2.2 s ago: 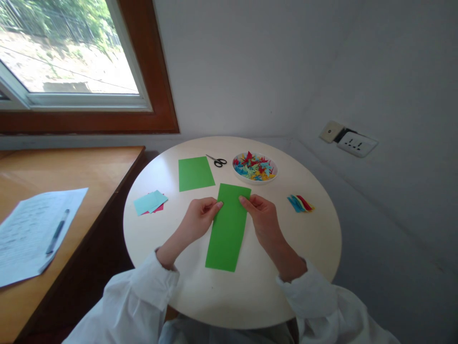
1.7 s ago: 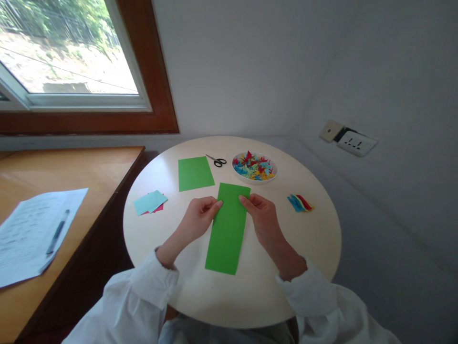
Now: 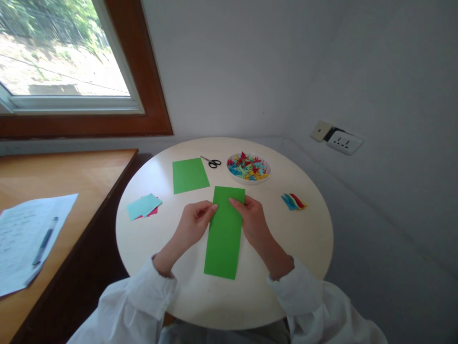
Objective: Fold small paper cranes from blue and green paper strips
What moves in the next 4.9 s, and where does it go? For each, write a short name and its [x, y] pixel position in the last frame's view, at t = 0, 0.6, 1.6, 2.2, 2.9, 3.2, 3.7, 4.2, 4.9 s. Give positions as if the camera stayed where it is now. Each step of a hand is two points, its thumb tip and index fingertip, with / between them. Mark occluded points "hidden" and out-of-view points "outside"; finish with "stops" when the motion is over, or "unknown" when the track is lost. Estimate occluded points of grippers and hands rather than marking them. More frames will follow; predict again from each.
green paper sheet: [225, 232] [224, 233] [225, 232] [225, 231] [226, 226] [227, 221] [228, 212] [224, 206] [230, 231]
left hand: [219, 206]/[210, 221] [219, 207]/[209, 221] [217, 206]/[209, 221] [218, 204]/[210, 220] [216, 201]/[209, 216] [215, 196]/[209, 211] [215, 187]/[212, 202] [209, 185]/[206, 199] [223, 202]/[214, 218]
right hand: [229, 199]/[227, 199] [239, 195]/[242, 199] [242, 194]/[240, 196] [240, 196]/[237, 199] [239, 198]/[234, 203] [235, 201]/[233, 211] [233, 203]/[240, 217] [228, 212]/[232, 220] [227, 193]/[228, 192]

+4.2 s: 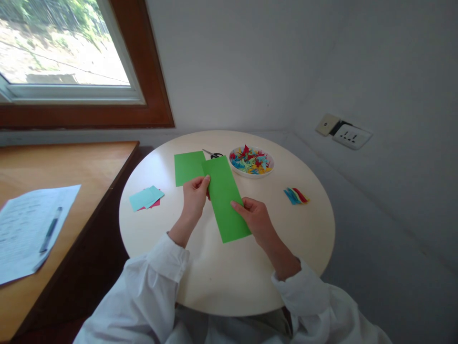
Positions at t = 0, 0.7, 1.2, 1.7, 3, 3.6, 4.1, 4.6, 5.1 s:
green paper sheet: [226, 199] [232, 222] [227, 222] [245, 197] [247, 200] [228, 215] stops
left hand: [211, 177]/[208, 191] [226, 194]/[216, 210] [227, 198]/[217, 213] [217, 204]/[211, 218] [212, 202]/[204, 218] [202, 215]/[200, 221] [206, 214]/[225, 209] [213, 219]/[225, 217] [249, 234]/[243, 213]
right hand: [230, 204]/[233, 213] [230, 186]/[230, 184] [235, 178]/[236, 181] [270, 159]/[273, 161] [276, 175]/[278, 177] [253, 199]/[253, 202] [255, 200]/[255, 203] [254, 199]/[252, 198] [252, 200]/[249, 202]

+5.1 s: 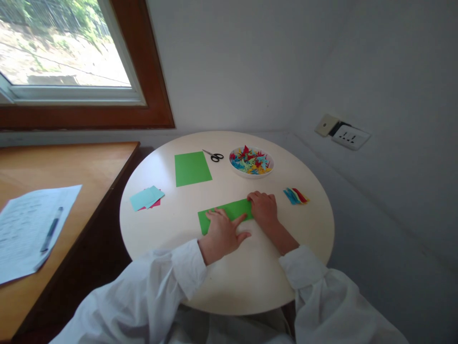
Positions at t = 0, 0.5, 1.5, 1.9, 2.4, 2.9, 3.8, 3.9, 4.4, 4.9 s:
left hand: [249, 233]/[243, 212] [239, 240]/[237, 217] [240, 240]/[240, 218] [220, 242]/[227, 226] [198, 247]/[209, 230] [247, 238]/[247, 220] [258, 233]/[257, 218] [259, 232]/[258, 217] [263, 227]/[261, 215] [255, 227]/[256, 219]

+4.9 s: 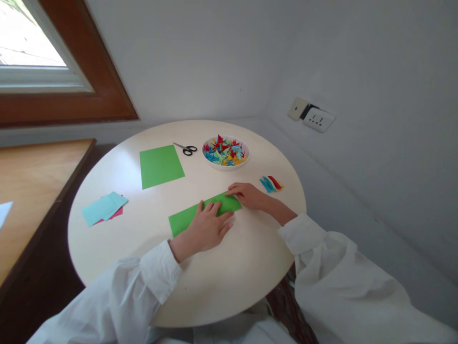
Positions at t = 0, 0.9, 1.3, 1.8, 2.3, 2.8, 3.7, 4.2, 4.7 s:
left hand: [232, 223]/[233, 214] [230, 227]/[234, 213] [230, 228]/[235, 214] [230, 227]/[235, 213] [224, 228]/[230, 217] [211, 238]/[218, 224] stops
right hand: [235, 193]/[224, 198] [241, 208]/[242, 208] [244, 209]/[245, 209] [246, 202]/[248, 202] [232, 208]/[232, 208] [227, 216]/[230, 211] [234, 215]/[240, 214] [226, 219]/[229, 220] [242, 208]/[245, 208]

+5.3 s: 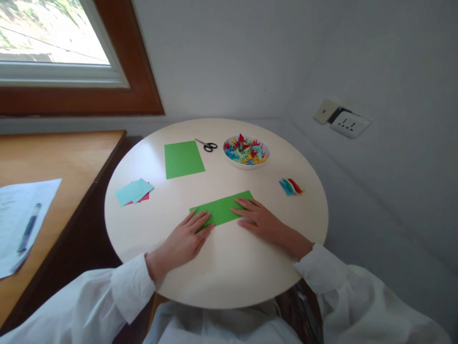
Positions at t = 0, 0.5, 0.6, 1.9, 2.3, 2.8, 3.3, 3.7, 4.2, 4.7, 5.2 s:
green paper sheet: [223, 210] [223, 212] [219, 213] [231, 222] [232, 230] [215, 237] stops
left hand: [206, 235]/[214, 227] [195, 235]/[200, 230] [199, 229]/[198, 215] [198, 228]/[205, 230] [193, 235]/[206, 235] [198, 217]/[201, 210] [201, 219]/[204, 209] [201, 219]/[204, 208] [207, 229]/[203, 207] [208, 232]/[207, 213] [210, 236]/[207, 211]
right hand: [239, 222]/[230, 210] [233, 217]/[229, 206] [229, 219]/[222, 200] [226, 222]/[223, 214] [211, 203]/[210, 199] [220, 199]/[225, 202] [215, 191]/[221, 199] [216, 193]/[222, 201] [220, 201]/[228, 208] [220, 203]/[230, 211] [223, 206]/[232, 215]

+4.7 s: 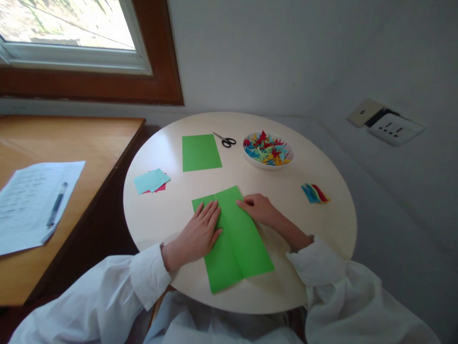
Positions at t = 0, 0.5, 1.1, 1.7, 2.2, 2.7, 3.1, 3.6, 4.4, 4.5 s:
green paper sheet: [230, 237] [231, 236] [230, 228] [230, 225] [231, 224] [229, 218] stops
left hand: [222, 230]/[222, 210] [224, 235]/[222, 209] [230, 237]/[225, 210] [231, 236]/[227, 212] [233, 248]/[232, 218] [232, 244]/[238, 226] [232, 254]/[240, 228] [227, 252]/[246, 243] stops
right hand: [237, 202]/[246, 212] [239, 206]/[248, 216] [242, 206]/[251, 216] [247, 212]/[258, 222] [250, 213]/[260, 224] [254, 213]/[263, 224] [255, 213]/[263, 224] [262, 215]/[270, 231] [263, 228]/[272, 239] [264, 228]/[273, 239]

